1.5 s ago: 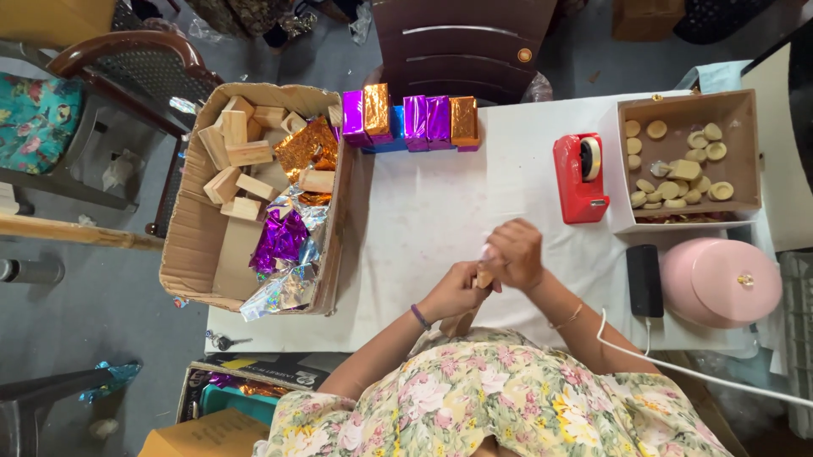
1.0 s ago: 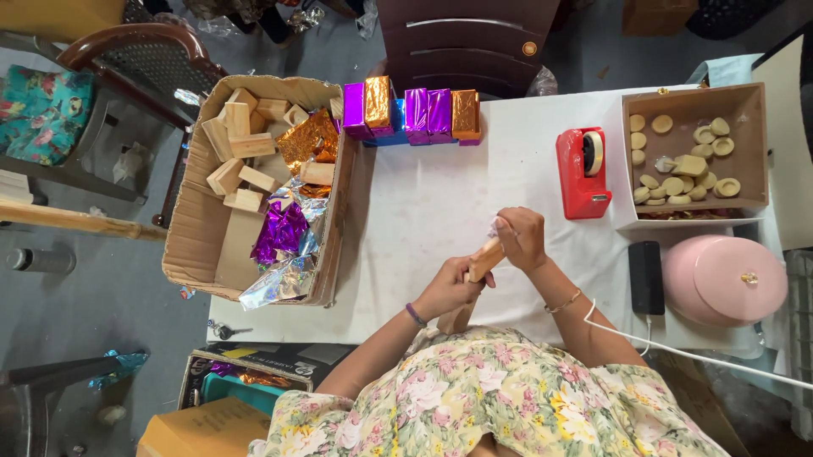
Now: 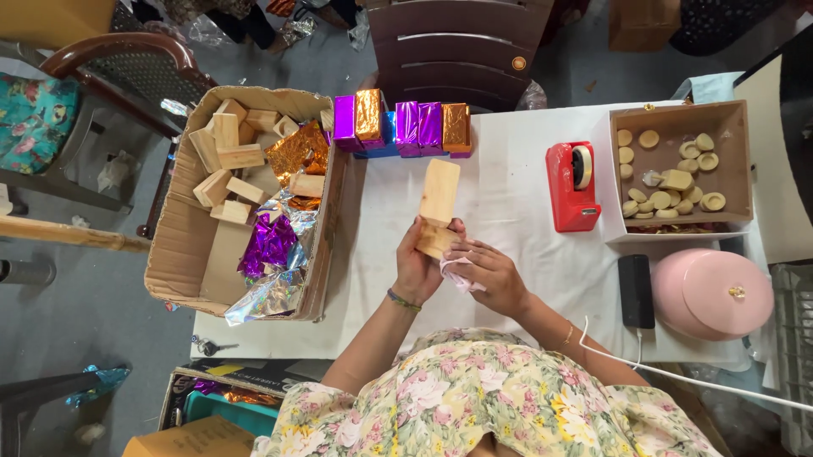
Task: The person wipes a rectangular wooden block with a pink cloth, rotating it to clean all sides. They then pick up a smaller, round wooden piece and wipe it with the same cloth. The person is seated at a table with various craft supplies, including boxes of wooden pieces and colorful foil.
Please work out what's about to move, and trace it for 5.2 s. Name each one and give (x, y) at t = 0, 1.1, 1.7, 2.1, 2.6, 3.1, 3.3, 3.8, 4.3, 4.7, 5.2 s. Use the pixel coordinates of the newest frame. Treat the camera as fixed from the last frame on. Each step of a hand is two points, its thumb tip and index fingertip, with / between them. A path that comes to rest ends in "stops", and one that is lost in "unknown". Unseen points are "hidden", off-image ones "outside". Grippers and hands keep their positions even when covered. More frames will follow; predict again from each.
wooden block with flat wooden extension: (440, 203) (445, 199) (440, 201) (444, 197) (446, 194) (465, 197) (430, 191) (432, 194) (442, 195) (459, 201) (434, 194)
pink cloth: (457, 269) (447, 257) (451, 262) (448, 255) (439, 260) (435, 255) (438, 250) (438, 247) (430, 248) (425, 246) (420, 244)
left hand: (413, 215)/(451, 217) (409, 215)/(450, 199) (395, 220)/(446, 202) (405, 216)/(454, 204) (409, 217)/(454, 203) (423, 227)/(454, 213) (392, 210)/(449, 200) (394, 214)/(448, 199) (399, 217)/(449, 210) (408, 221)/(457, 214) (395, 217)/(451, 211)
right hand: (460, 276)/(451, 265) (451, 268)/(436, 244) (456, 275)/(437, 257) (450, 268)/(437, 245) (443, 261)/(430, 239) (438, 257)/(427, 235) (441, 270)/(431, 247) (444, 261)/(429, 244) (437, 255)/(422, 240) (434, 255)/(417, 239) (429, 254)/(412, 237)

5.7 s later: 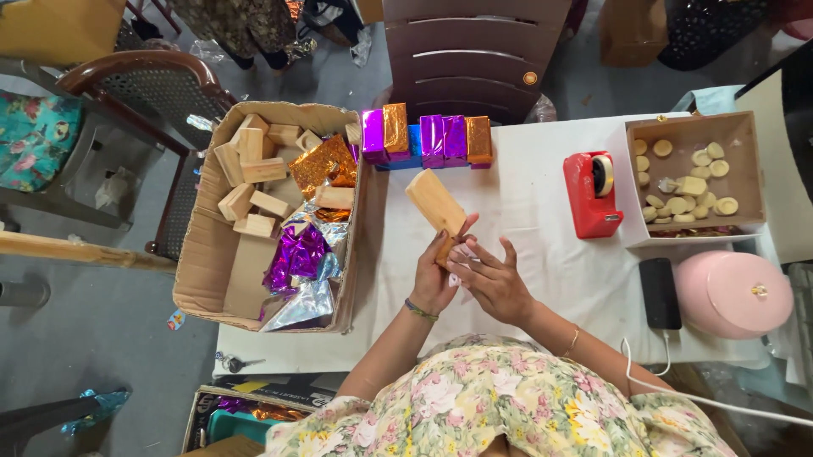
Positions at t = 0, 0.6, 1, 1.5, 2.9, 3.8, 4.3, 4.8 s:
left hand: (441, 230)/(471, 221) (417, 231)/(460, 213) (421, 229)/(457, 218) (422, 230)/(457, 218) (424, 234)/(469, 226) (441, 240)/(468, 220) (435, 230)/(475, 229) (426, 229)/(472, 224)

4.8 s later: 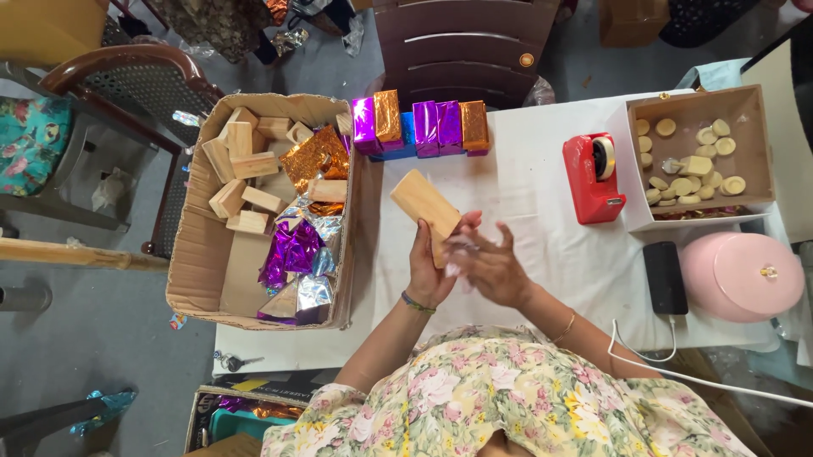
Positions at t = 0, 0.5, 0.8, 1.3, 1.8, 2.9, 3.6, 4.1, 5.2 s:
wooden block with flat wooden extension: (429, 209) (410, 212) (410, 219) (406, 228) (404, 232) (402, 226) (409, 233) (414, 229) (481, 217)
pink cloth: (457, 258) (466, 258) (460, 265) (458, 254) (465, 245) (460, 243) (458, 242) (472, 248) (467, 250)
left hand: (418, 219)/(465, 212) (437, 224)/(440, 203) (452, 231)/(443, 210) (438, 224)/(443, 220) (426, 219)/(442, 220) (429, 217)/(439, 214) (422, 222)/(450, 215) (427, 221)/(453, 211) (478, 267)/(467, 219)
right hand: (461, 267)/(448, 255) (461, 256)/(454, 238) (456, 261)/(459, 241) (461, 255)/(455, 239) (464, 255)/(458, 238) (464, 259)/(456, 244) (465, 248)/(458, 233) (473, 248)/(467, 233) (478, 253)/(469, 239)

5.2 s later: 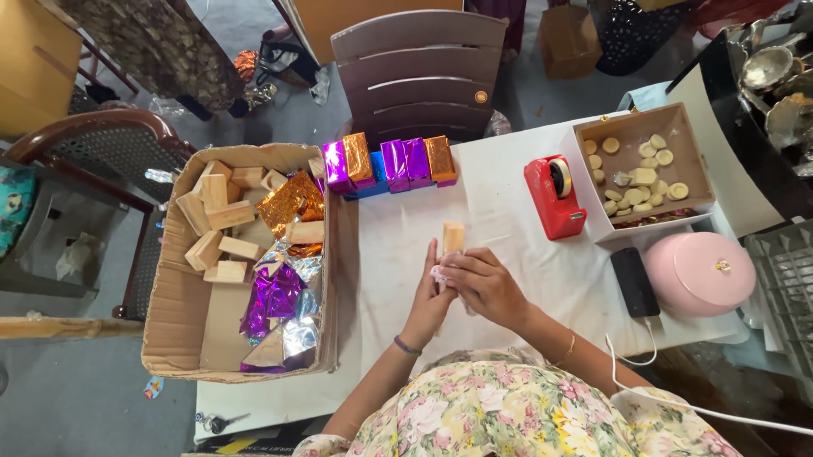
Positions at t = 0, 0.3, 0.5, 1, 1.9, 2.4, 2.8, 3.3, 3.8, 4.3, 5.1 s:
wooden block with flat wooden extension: (453, 241) (450, 268) (455, 252) (458, 269) (294, 141) (461, 61) (483, 230) (463, 248) (455, 242) (463, 240) (474, 239)
pink cloth: (443, 275) (459, 252) (448, 276) (465, 241) (469, 268) (475, 276) (512, 245) (459, 258) (448, 267) (457, 266) (469, 262)
left hand: (456, 291)/(440, 245) (453, 295)/(437, 244) (454, 294)/(442, 250) (457, 293)/(448, 253) (319, 178)/(270, 142) (448, 93)/(438, 52) (479, 277)/(477, 217) (462, 297)/(462, 259) (458, 286)/(451, 253) (462, 286)/(458, 254) (474, 289)/(470, 266)
right hand: (455, 277)/(443, 264) (460, 270)/(454, 258) (462, 280)/(451, 269) (464, 253)/(455, 243) (465, 266)/(460, 252) (474, 275)/(468, 260) (508, 241)/(510, 223) (467, 267)/(456, 257) (465, 274)/(450, 260) (465, 267)/(453, 253) (476, 267)/(468, 250)

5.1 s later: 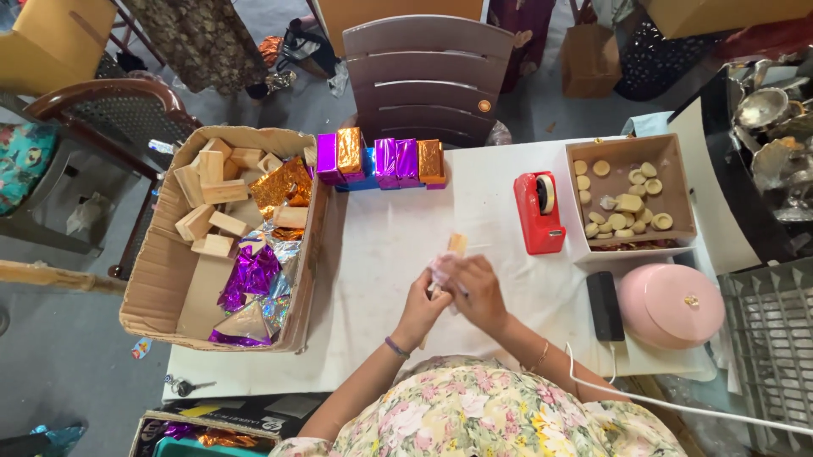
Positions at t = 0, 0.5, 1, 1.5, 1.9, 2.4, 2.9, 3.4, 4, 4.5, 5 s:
wooden block with flat wooden extension: (456, 249) (446, 247) (447, 261) (458, 269) (437, 285) (438, 275) (432, 276) (434, 281) (440, 279) (434, 283) (428, 280)
pink cloth: (443, 270) (437, 262) (444, 258) (470, 251) (446, 266) (455, 269) (449, 269) (459, 266) (452, 279) (456, 279) (438, 288)
left hand: (449, 298)/(449, 275) (441, 297)/(442, 270) (446, 296)/(447, 265) (453, 302)/(448, 261) (448, 291)/(441, 263) (451, 287)/(446, 278) (446, 289)/(446, 276) (446, 290)/(425, 256) (452, 290)/(437, 245) (450, 284)/(433, 242) (410, 272)/(425, 245)
right hand: (450, 276)/(443, 259) (444, 268)/(438, 253) (450, 268)/(445, 250) (480, 235)/(465, 232) (438, 277)/(439, 240) (456, 267)/(449, 251) (450, 272)/(443, 256) (457, 276)/(450, 256) (457, 289)/(449, 267) (455, 288)/(450, 265) (441, 298)/(437, 272)

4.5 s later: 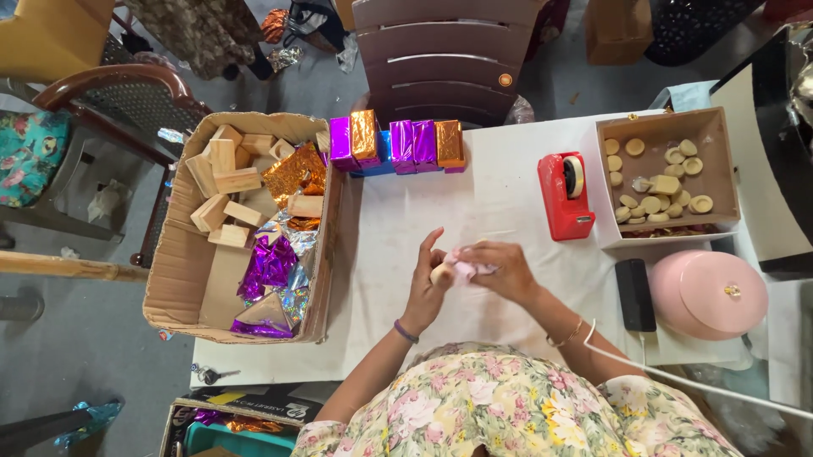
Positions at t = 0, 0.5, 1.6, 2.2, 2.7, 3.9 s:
pink cloth: (466, 268) (447, 278) (447, 275) (466, 268) (470, 264) (449, 284)
left hand: (459, 275)/(442, 230) (418, 263)/(434, 233) (417, 259)/(426, 231) (414, 257)/(428, 232) (414, 269)/(428, 231) (428, 267)/(439, 231)
right hand: (465, 276)/(460, 253) (450, 287)/(446, 261) (444, 286)/(439, 260) (456, 273)/(455, 249) (458, 275)/(456, 250) (450, 280)/(444, 268)

